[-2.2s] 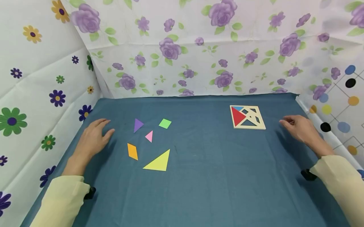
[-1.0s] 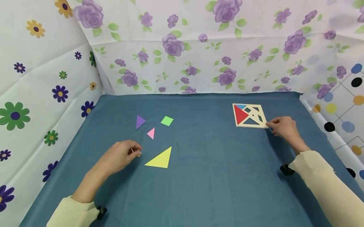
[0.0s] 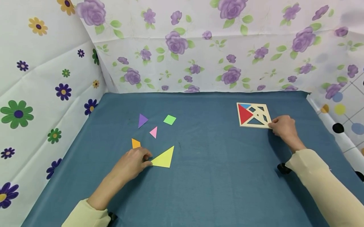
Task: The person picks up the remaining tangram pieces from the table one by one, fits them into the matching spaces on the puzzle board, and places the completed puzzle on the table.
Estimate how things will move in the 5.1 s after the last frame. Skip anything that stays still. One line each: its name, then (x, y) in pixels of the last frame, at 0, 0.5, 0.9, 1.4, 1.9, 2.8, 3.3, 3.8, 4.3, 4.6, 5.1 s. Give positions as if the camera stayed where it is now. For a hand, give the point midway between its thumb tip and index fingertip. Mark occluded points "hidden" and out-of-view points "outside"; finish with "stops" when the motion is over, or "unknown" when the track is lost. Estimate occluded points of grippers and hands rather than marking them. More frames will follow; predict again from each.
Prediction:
wooden tangram puzzle board: (254, 115) (251, 116) (244, 118) (229, 123) (216, 128) (203, 132) stops
right hand: (265, 125) (264, 125) (257, 129) (245, 133) (232, 137) (219, 143) (218, 143) (213, 147) (213, 145) stops

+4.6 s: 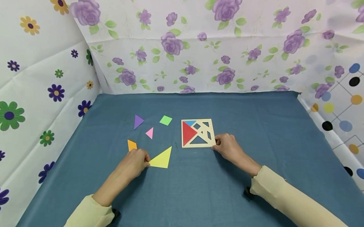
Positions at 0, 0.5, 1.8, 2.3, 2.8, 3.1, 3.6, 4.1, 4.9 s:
large yellow triangle piece: (162, 160) (162, 160) (166, 157) (168, 155) (168, 151) (168, 147) (161, 155) (167, 158) (174, 155)
left hand: (148, 164) (150, 164) (165, 158) (165, 159) (161, 161) (165, 154) (161, 152) (162, 151) (167, 157)

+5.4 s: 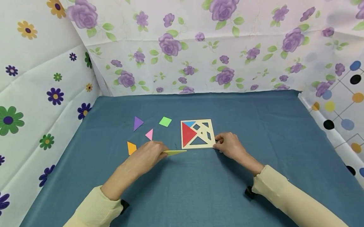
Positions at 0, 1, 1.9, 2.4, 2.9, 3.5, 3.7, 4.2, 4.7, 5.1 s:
large yellow triangle piece: (172, 153) (172, 150) (182, 143) (184, 139) (188, 138) (192, 137) (194, 135) (197, 135) (199, 138) (199, 141)
left hand: (166, 156) (172, 149) (181, 140) (183, 134) (188, 131) (191, 130) (192, 127) (195, 127) (197, 130) (198, 132)

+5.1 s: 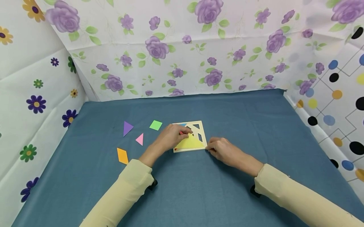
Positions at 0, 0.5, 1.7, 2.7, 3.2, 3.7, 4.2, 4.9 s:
left hand: (188, 134) (189, 135) (187, 134) (185, 139) stops

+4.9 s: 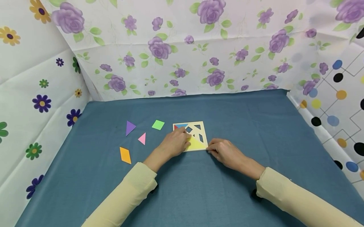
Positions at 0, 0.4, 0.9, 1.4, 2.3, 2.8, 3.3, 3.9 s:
left hand: (188, 140) (188, 141) (186, 138) (177, 135) (156, 131) (139, 133) (132, 136) (127, 139)

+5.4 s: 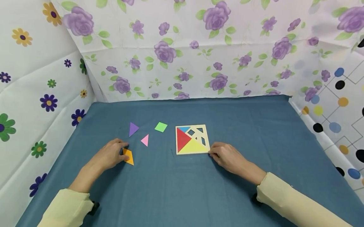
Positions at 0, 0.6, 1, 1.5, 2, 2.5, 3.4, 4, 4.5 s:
orange parallelogram piece: (129, 157) (129, 157) (129, 157) (129, 159) (128, 159) (126, 158) (127, 155) (131, 147) (137, 142)
left hand: (128, 150) (129, 151) (130, 153) (129, 153) (128, 154) (126, 156) (120, 151) (128, 140) (133, 135)

